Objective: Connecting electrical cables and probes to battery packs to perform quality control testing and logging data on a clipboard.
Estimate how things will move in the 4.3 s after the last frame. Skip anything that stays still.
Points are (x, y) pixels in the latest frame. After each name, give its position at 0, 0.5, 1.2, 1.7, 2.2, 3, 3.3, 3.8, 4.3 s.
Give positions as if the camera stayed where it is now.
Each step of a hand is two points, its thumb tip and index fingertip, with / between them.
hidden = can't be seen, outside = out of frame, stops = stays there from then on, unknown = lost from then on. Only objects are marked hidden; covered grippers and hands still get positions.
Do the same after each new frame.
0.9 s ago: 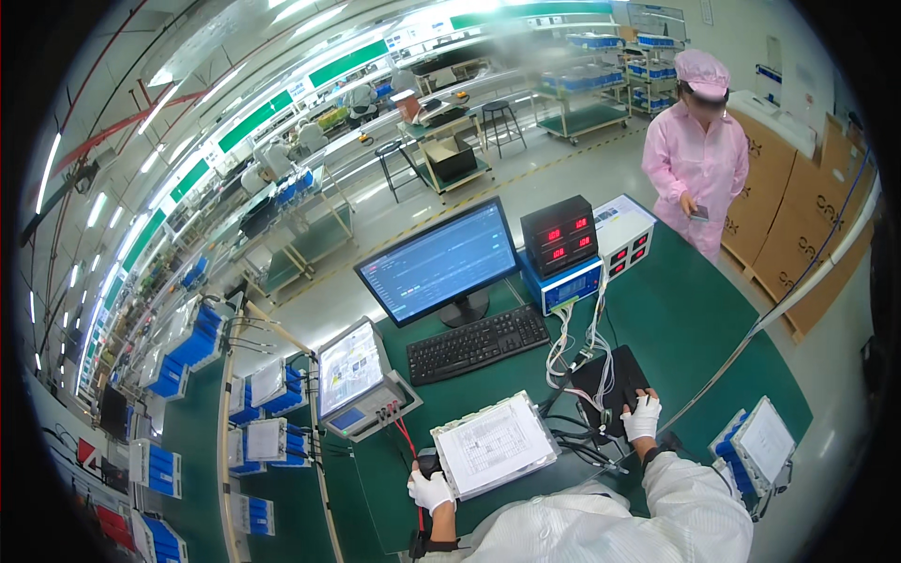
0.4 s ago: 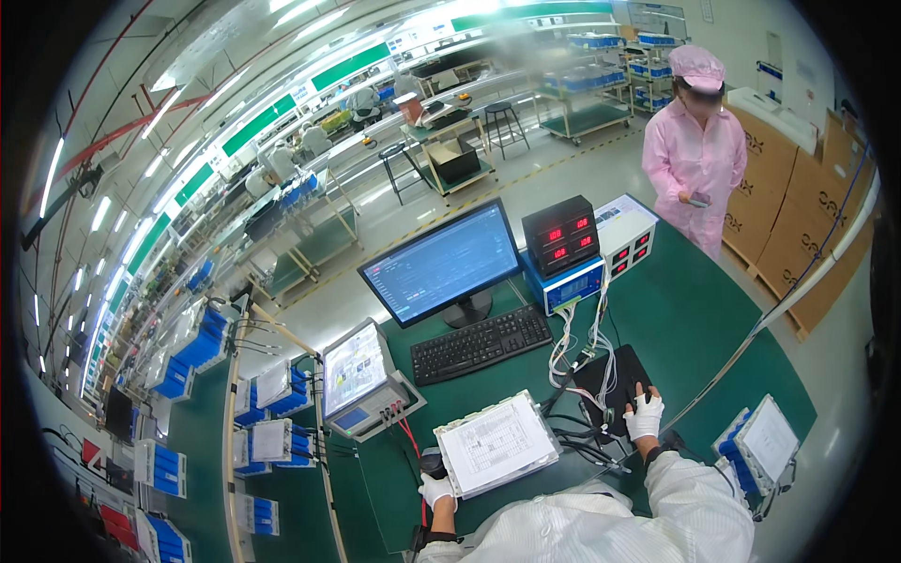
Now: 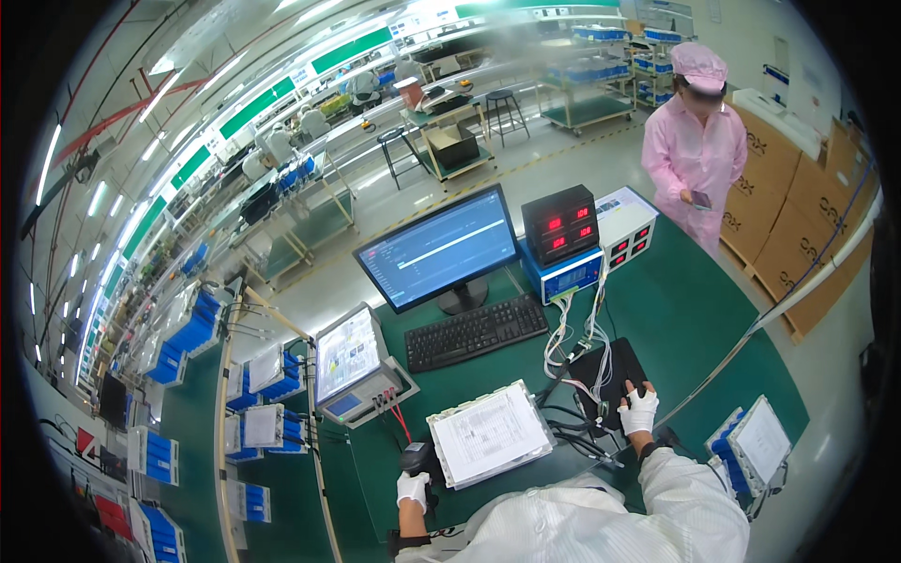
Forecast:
white test wire harness with connectors: (580, 358) (580, 358) (580, 358) (580, 358) (580, 358) (578, 351) (576, 338) (576, 339) (567, 335)
left hand: (429, 476)/(421, 465) (424, 489)/(425, 483) (432, 468)/(415, 460) (453, 450)/(432, 441) (453, 450)/(433, 441) (454, 450)/(433, 441) (455, 448)/(437, 440) (455, 450)/(436, 442) (447, 446)/(430, 438)
right hand: (625, 403)/(631, 383) (625, 403)/(629, 383) (625, 404)/(630, 384) (623, 403)/(628, 384) (626, 403)/(629, 384) (617, 359)/(623, 349) (589, 332)/(578, 332) (599, 328)/(585, 326) (587, 318)/(583, 321)

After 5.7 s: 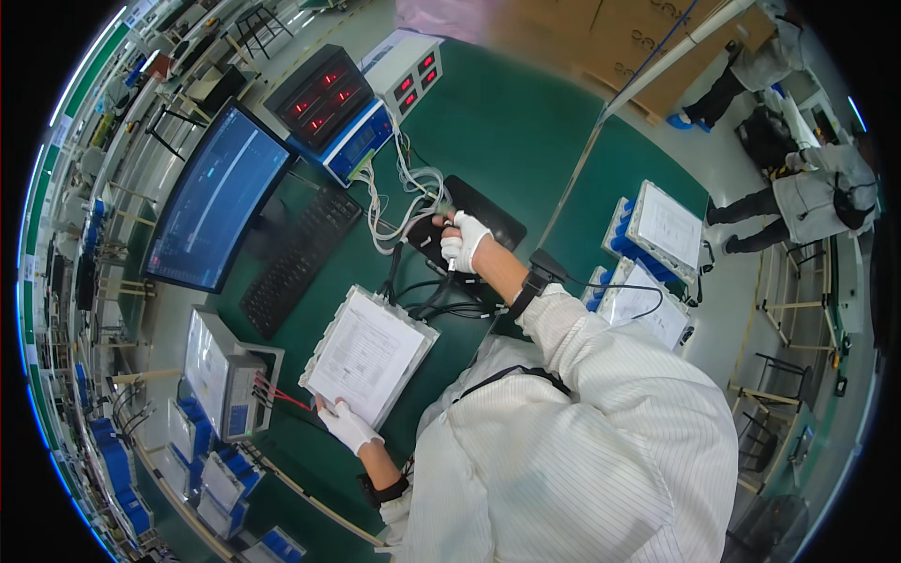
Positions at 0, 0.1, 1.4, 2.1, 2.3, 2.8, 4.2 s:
blue battery pack with paper sheet on top and black cables: (369, 359) (369, 359) (391, 372) (385, 383) stops
white test wire harness with connectors: (400, 201) (398, 203) (417, 219) stops
red test probe lead: (293, 401) (293, 401) (293, 401) (293, 401) (349, 449) (373, 454) (298, 428)
left hand: (336, 400)/(318, 394) (335, 402)/(317, 395) (333, 306)/(335, 324) (395, 485)/(382, 485) (405, 465)/(394, 464) (423, 468)/(427, 463) (349, 444)/(355, 435)
right hand: (452, 212)/(440, 217) (451, 210)/(439, 218) (418, 440)/(419, 409) (462, 409)/(456, 396) (465, 402)/(469, 397) (485, 397)/(480, 396) (461, 414)/(465, 423)

